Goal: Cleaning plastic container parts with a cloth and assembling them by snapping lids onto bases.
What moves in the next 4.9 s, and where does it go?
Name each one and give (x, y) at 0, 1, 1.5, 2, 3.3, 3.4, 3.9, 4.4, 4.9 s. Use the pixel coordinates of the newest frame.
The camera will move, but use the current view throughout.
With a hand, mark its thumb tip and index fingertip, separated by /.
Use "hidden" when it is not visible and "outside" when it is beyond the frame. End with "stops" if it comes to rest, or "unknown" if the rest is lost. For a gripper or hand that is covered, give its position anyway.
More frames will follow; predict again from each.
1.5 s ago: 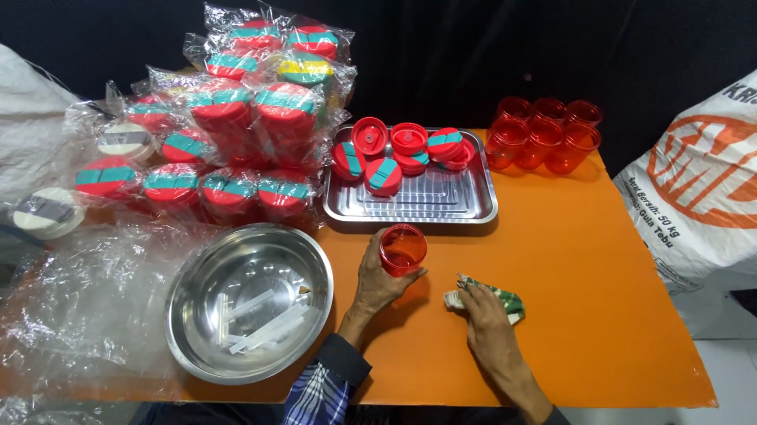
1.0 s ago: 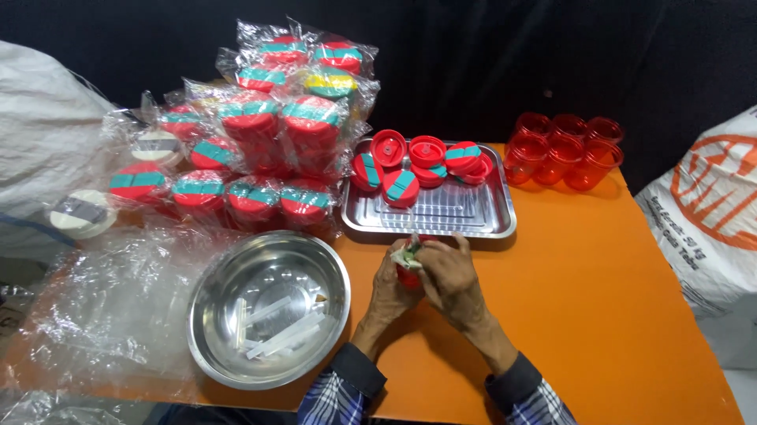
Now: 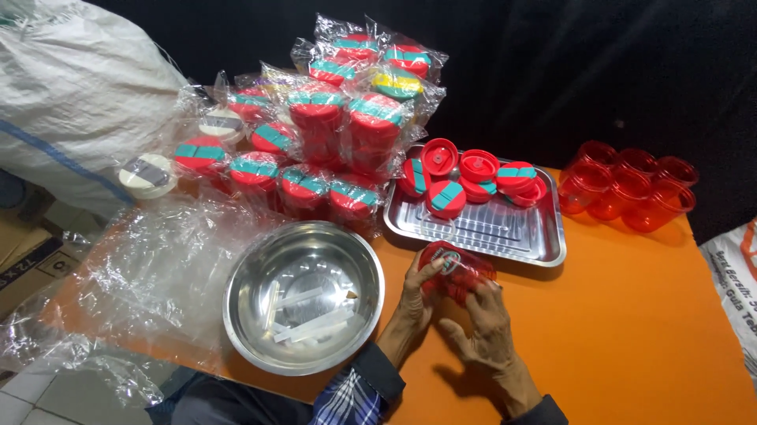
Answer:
translucent red plastic cup: (455, 272) (436, 279) (442, 285) (444, 283) (445, 282) (444, 283) (448, 286) (447, 282) (445, 275)
left hand: (442, 261)/(445, 252) (419, 250)/(434, 257) (424, 253)/(429, 265) (428, 253)/(428, 258) (431, 254)/(435, 256) (425, 252)/(432, 257) (438, 258)/(439, 255) (419, 255)/(428, 259) (431, 252)/(435, 257)
right hand: (446, 318)/(456, 289) (415, 332)/(420, 293) (435, 330)/(424, 274) (412, 324)/(425, 275) (422, 326)/(428, 267) (422, 326)/(427, 266) (429, 342)/(428, 300) (416, 328)/(422, 276) (427, 315)/(430, 309)

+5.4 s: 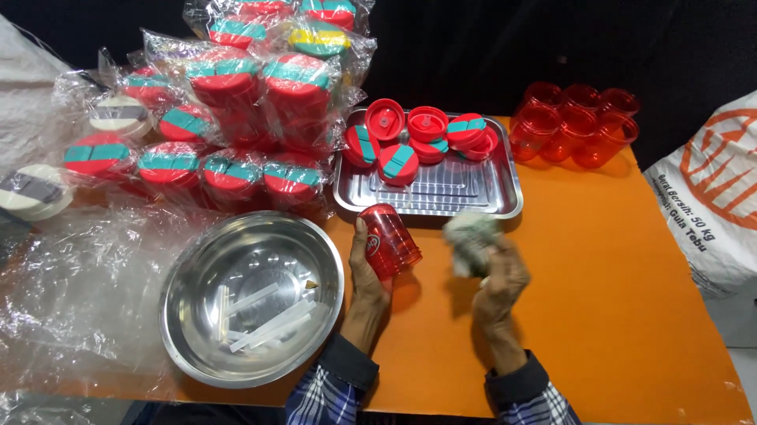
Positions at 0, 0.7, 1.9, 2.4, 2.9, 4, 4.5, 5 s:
translucent red plastic cup: (388, 241) (401, 250) (403, 249) (404, 255) (402, 253) (406, 231) (395, 240) (409, 251)
green and white patterned cloth: (472, 241) (417, 237) (410, 241) (415, 236) (407, 245) (400, 251) (420, 243) (422, 244)
left hand: (359, 218)/(373, 223) (395, 230)/(403, 218) (380, 234)/(402, 221) (391, 231)/(405, 223) (387, 230)/(407, 229) (376, 238)/(394, 225) (378, 227)/(388, 219) (415, 246)/(417, 229)
right hand: (489, 253)/(478, 246) (433, 275)/(420, 235) (416, 306)/(401, 248) (420, 293)/(417, 233) (423, 296)/(416, 241) (421, 300)/(410, 245) (417, 296)/(419, 243) (438, 279)/(429, 227)

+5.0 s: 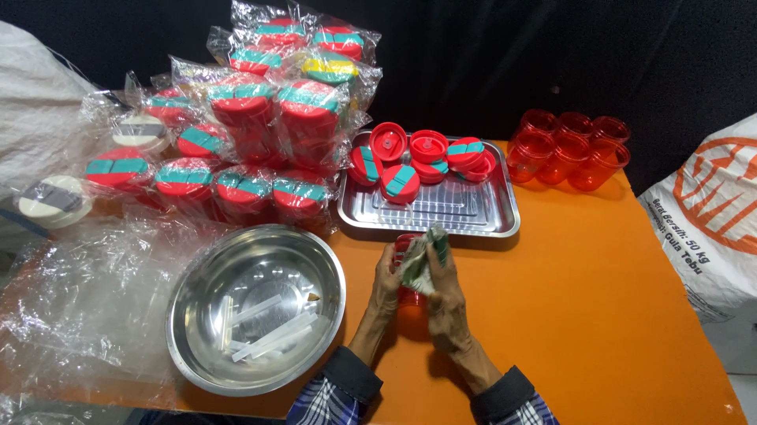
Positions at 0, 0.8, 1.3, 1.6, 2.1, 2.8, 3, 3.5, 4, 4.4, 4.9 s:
translucent red plastic cup: (409, 268) (422, 278) (395, 261) (396, 260) (409, 265) (521, 257) (556, 254) (550, 255) stops
green and white patterned cloth: (422, 260) (444, 265) (415, 319) (420, 300) (421, 323) (444, 307) (443, 304) (442, 307) (446, 310) (428, 313) (429, 314)
left hand: (415, 263)/(417, 247) (427, 266)/(423, 242) (375, 238)/(395, 240) (373, 238)/(396, 241) (391, 244)/(411, 246) (440, 286)/(433, 260) (436, 279)/(426, 256) (435, 277)/(417, 252) (443, 289)/(433, 271) (407, 263)/(405, 254) (392, 235)/(393, 213)
right hand: (437, 294)/(429, 245) (465, 248)/(410, 255) (434, 269)/(413, 299) (395, 311)/(434, 238) (405, 298)/(436, 249) (507, 269)/(565, 239) (539, 256)/(607, 242) (530, 249)/(591, 237) (538, 266)/(598, 245) (420, 281)/(421, 274) (387, 198)/(408, 171)

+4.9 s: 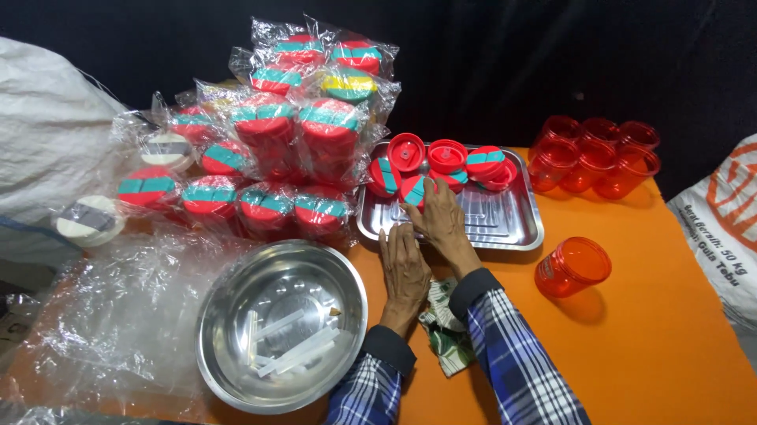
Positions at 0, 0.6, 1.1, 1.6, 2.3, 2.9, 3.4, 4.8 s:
green and white patterned cloth: (447, 327) (447, 327) (447, 327) (447, 327) (447, 327) (451, 318) (490, 269) (409, 292)
red lid with teal strip: (415, 192) (416, 195) (412, 193) (427, 192) (435, 277) (420, 268) (437, 273) (419, 261)
left hand: (411, 247)/(411, 224) (404, 250)/(404, 221) (404, 252)/(404, 223) (420, 242)/(404, 221) (466, 303)/(423, 248) (445, 283)/(406, 248) (450, 293)/(411, 247) (408, 247)/(424, 242)
right hand: (404, 207)/(425, 180) (407, 206)/(429, 182) (402, 202)/(426, 182) (416, 187)/(426, 182) (454, 250)/(435, 256) (441, 346)/(442, 310) (487, 277)/(493, 271) (420, 309)/(415, 284)

